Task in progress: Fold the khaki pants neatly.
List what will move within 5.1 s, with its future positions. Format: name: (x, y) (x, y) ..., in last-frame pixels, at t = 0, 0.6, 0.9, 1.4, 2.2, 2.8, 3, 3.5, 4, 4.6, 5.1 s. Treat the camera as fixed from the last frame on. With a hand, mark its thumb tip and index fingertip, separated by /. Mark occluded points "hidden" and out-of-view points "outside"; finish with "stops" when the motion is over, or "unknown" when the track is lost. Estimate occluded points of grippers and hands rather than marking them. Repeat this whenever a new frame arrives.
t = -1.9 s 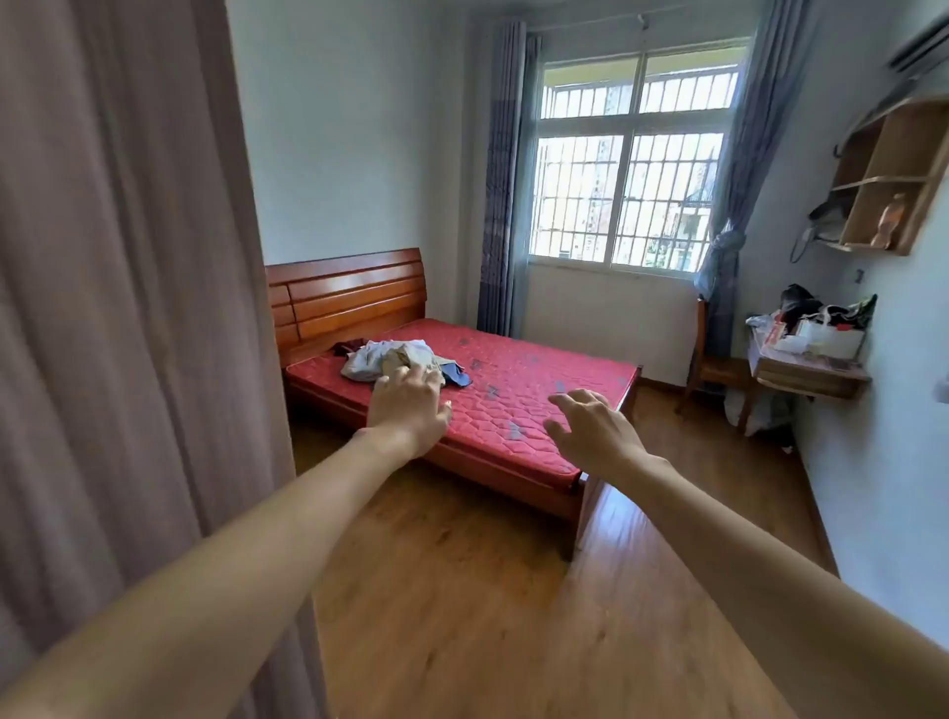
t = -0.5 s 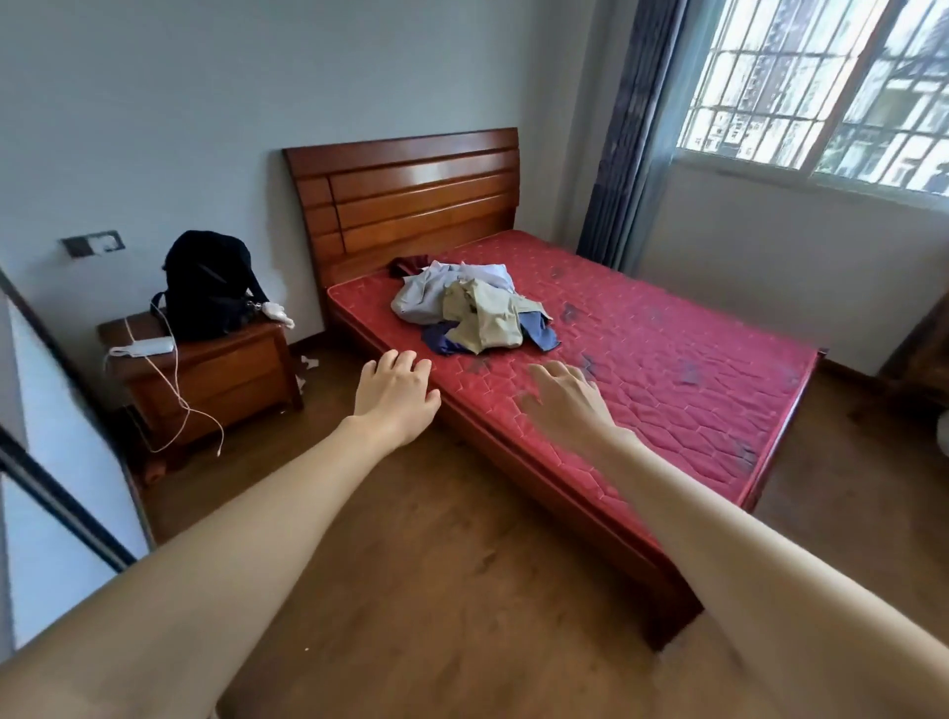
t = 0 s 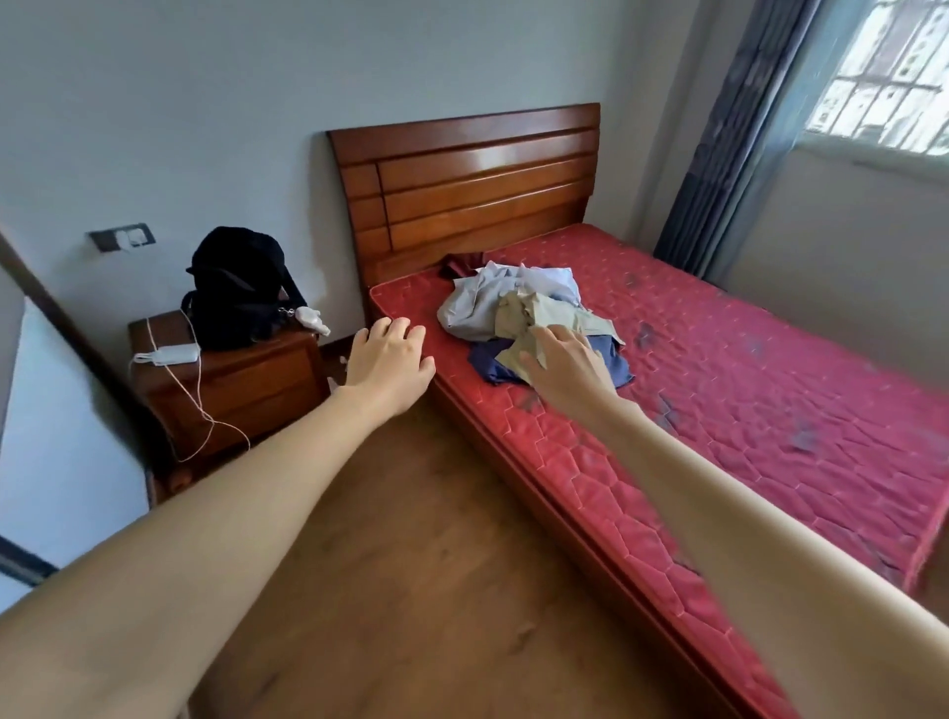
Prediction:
khaki pants: (543, 320) (543, 320) (543, 320) (543, 320) (543, 320) (543, 320) (543, 320) (539, 323) (542, 274) (558, 185) (572, 163)
left hand: (428, 352)/(416, 328) (433, 290)/(426, 278) (450, 278)/(448, 269) (483, 249)/(482, 246) (499, 256)/(502, 257) (507, 301)/(520, 295) (502, 305)/(514, 303) (506, 303)/(513, 294) (534, 259)/(541, 248) (609, 120)/(607, 127) (646, 68)/(646, 78)
right hand: (526, 350)/(531, 333) (509, 292)/(512, 286) (513, 289)/(519, 285) (532, 262)/(541, 259) (521, 262)/(528, 262) (509, 295)/(520, 299) (527, 294)/(535, 297) (540, 294)/(543, 296) (560, 244)/(560, 241) (609, 133)/(613, 128) (619, 94)/(637, 100)

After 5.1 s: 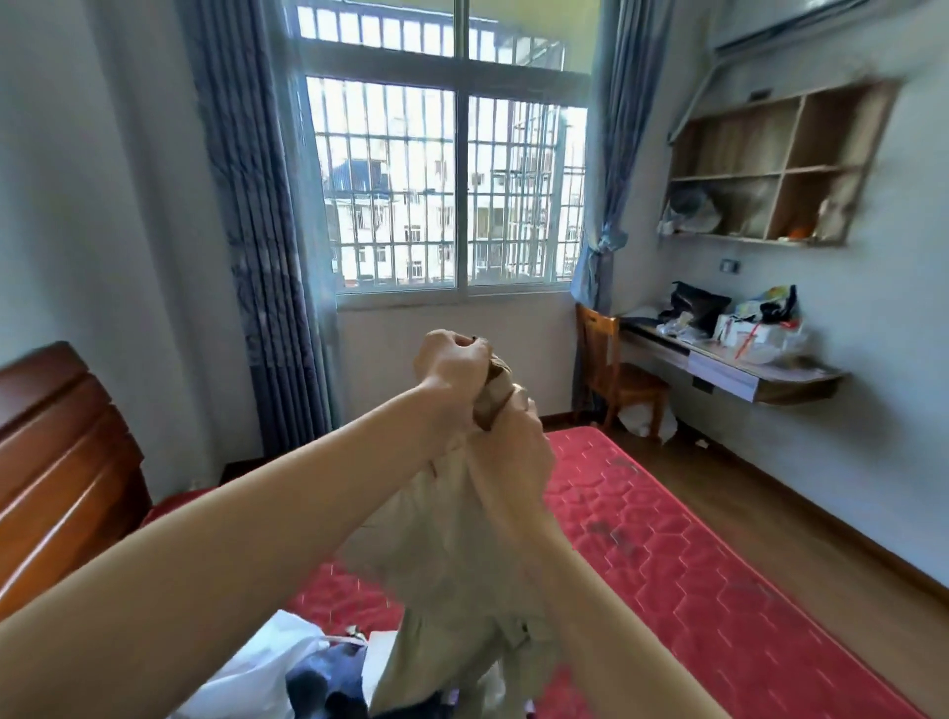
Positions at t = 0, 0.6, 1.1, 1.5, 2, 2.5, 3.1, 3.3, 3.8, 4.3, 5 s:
khaki pants: (452, 571) (551, 554) (478, 467) (445, 400) (428, 479) (452, 567) (395, 628) (376, 635) outside outside outside
left hand: (483, 346)/(490, 361) (546, 369)/(562, 355) (443, 213)/(434, 233) (439, 44)/(425, 63) (335, 166)/(313, 181) (322, 401)/(317, 412) (387, 382)/(392, 406) (337, 464)/(359, 442) outside/(379, 692) outside/(354, 705) (336, 612)/(337, 579)
right hand: (468, 404)/(496, 398) (552, 401)/(556, 409) (544, 475)/(570, 386) (376, 459)/(483, 345) (605, 349)/(607, 345) (560, 394)/(573, 400) (382, 445)/(349, 407) (426, 437)/(388, 426) (498, 702)/(472, 679) (453, 701)/(450, 701) (449, 540)/(446, 548)

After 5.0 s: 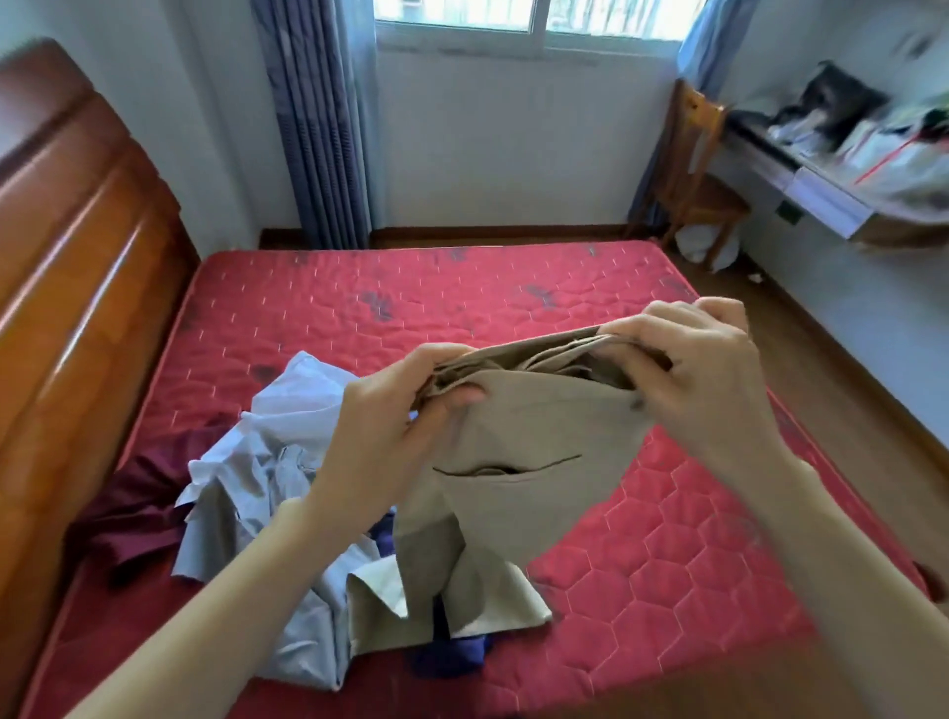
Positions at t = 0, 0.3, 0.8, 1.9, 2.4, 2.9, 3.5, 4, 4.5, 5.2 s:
khaki pants: (497, 511) (508, 536) (471, 544) outside outside outside outside outside (856, 583) (655, 471)
left hand: (478, 388)/(478, 355) (505, 391)/(511, 362) (496, 347)/(513, 327) (893, 394)/(842, 349) outside (846, 434)/(842, 431) (866, 435)/(870, 446) outside (754, 611)/(768, 601) (616, 490)/(618, 484)
right hand: (606, 333)/(597, 341) (630, 368)/(631, 371) (522, 364)/(548, 351) outside outside outside outside outside (865, 420)/(867, 423) (633, 365)/(636, 367)

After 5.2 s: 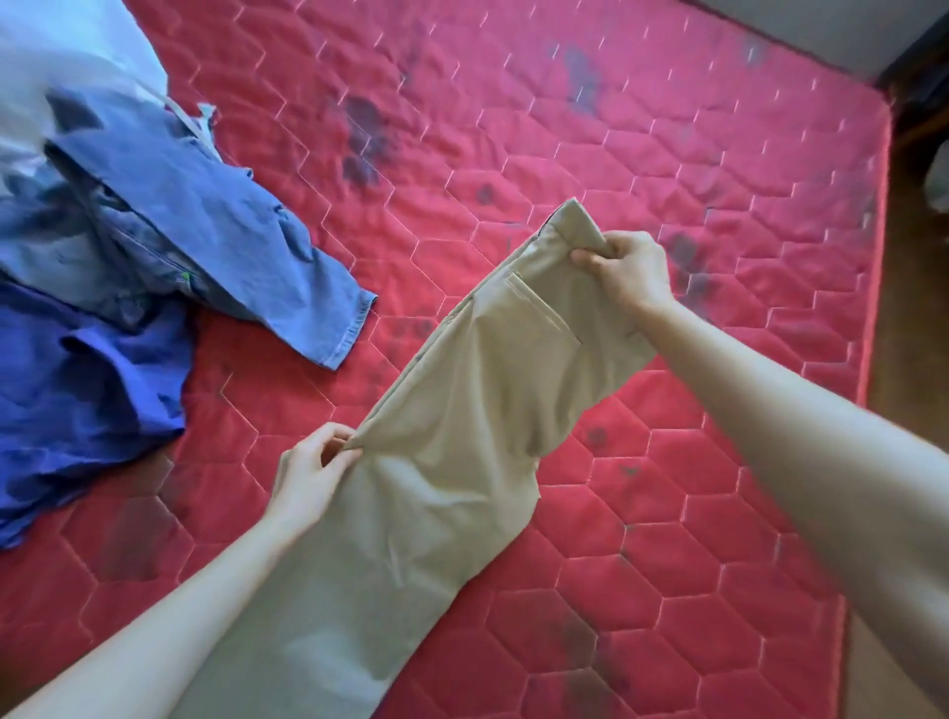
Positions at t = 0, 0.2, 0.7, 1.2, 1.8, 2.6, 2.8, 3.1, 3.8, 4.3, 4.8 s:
khaki pants: (437, 474) (448, 362) (445, 364) (445, 364) (443, 384) stops
left hand: (360, 456)/(365, 450) (382, 335)/(385, 327) (414, 350)/(405, 324) (413, 355)/(406, 321) (411, 355)/(406, 320) (410, 356)/(407, 323) (409, 357)/(408, 322) (440, 321)/(436, 291) (458, 289)/(456, 257) (457, 291)/(456, 258) (449, 309)/(446, 276)
right hand: (575, 255)/(586, 264) (594, 97)/(607, 96) (518, 272)/(536, 255) (532, 355)/(548, 330) (558, 349)/(556, 347) (431, 324)/(439, 299) (458, 329)/(464, 295) (506, 318)/(520, 288) (533, 173)/(549, 149) (550, 162)/(566, 145) (519, 320)/(536, 292)

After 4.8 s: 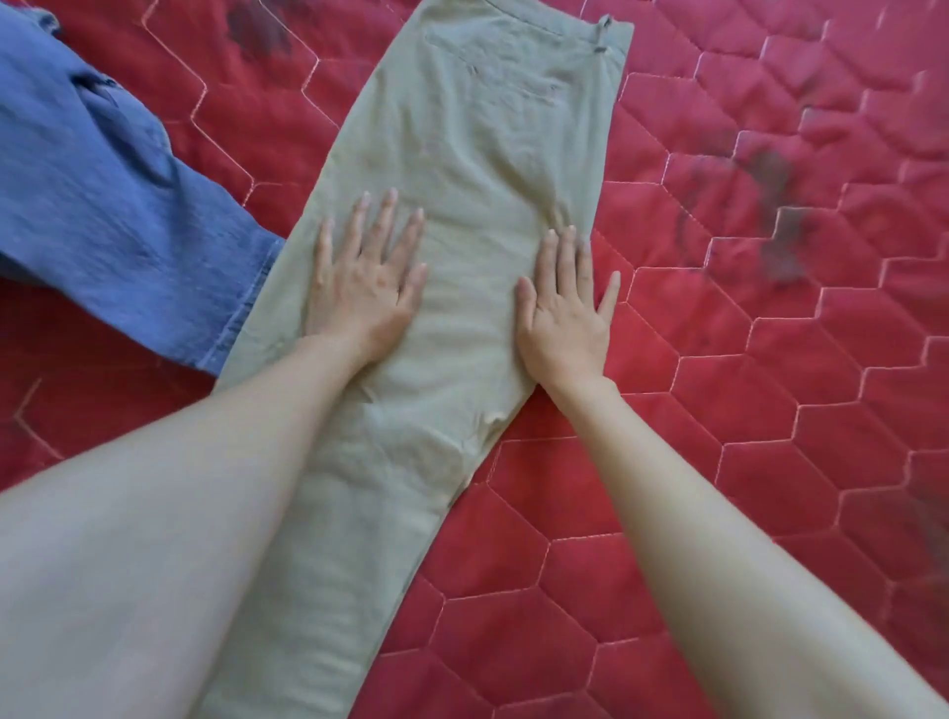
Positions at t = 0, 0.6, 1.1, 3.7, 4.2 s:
khaki pants: (430, 363) (430, 363) (430, 363) (344, 476) (423, 329)
left hand: (417, 266)/(411, 211) (272, 558)/(263, 489) outside/(231, 640) outside (183, 559)/(187, 528)
right hand: (528, 283)/(553, 238) (452, 494)/(491, 446) (285, 599)/(312, 529) outside (344, 584)/(346, 576)

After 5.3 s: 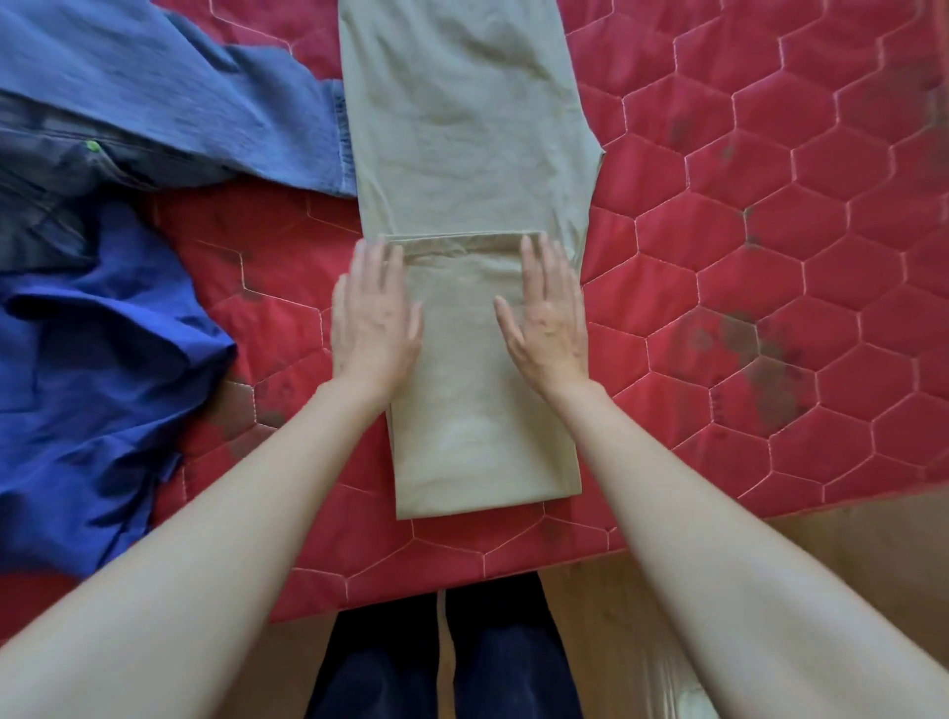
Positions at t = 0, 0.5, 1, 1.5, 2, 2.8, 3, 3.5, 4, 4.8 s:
khaki pants: (472, 222) (472, 222) (472, 222) (472, 222) (475, 239) (499, 350) (491, 319) (475, 293) (473, 297) (463, 300)
left hand: (412, 299)/(389, 243) (460, 322)/(438, 269) (447, 471)/(430, 421) (417, 495)/(441, 452) (395, 476)/(400, 465) outside (359, 503)/(333, 444) (379, 122)/(350, 91) (402, 154)/(368, 144) (381, 249)/(379, 232)
right hand: (501, 297)/(530, 241) (506, 298)/(510, 238) (518, 442)/(525, 398) (544, 489)/(534, 445) (587, 457)/(575, 439) outside (796, 440)/(820, 416) (536, 82)/(536, 97) (526, 111)/(533, 116) (540, 284)/(543, 285)

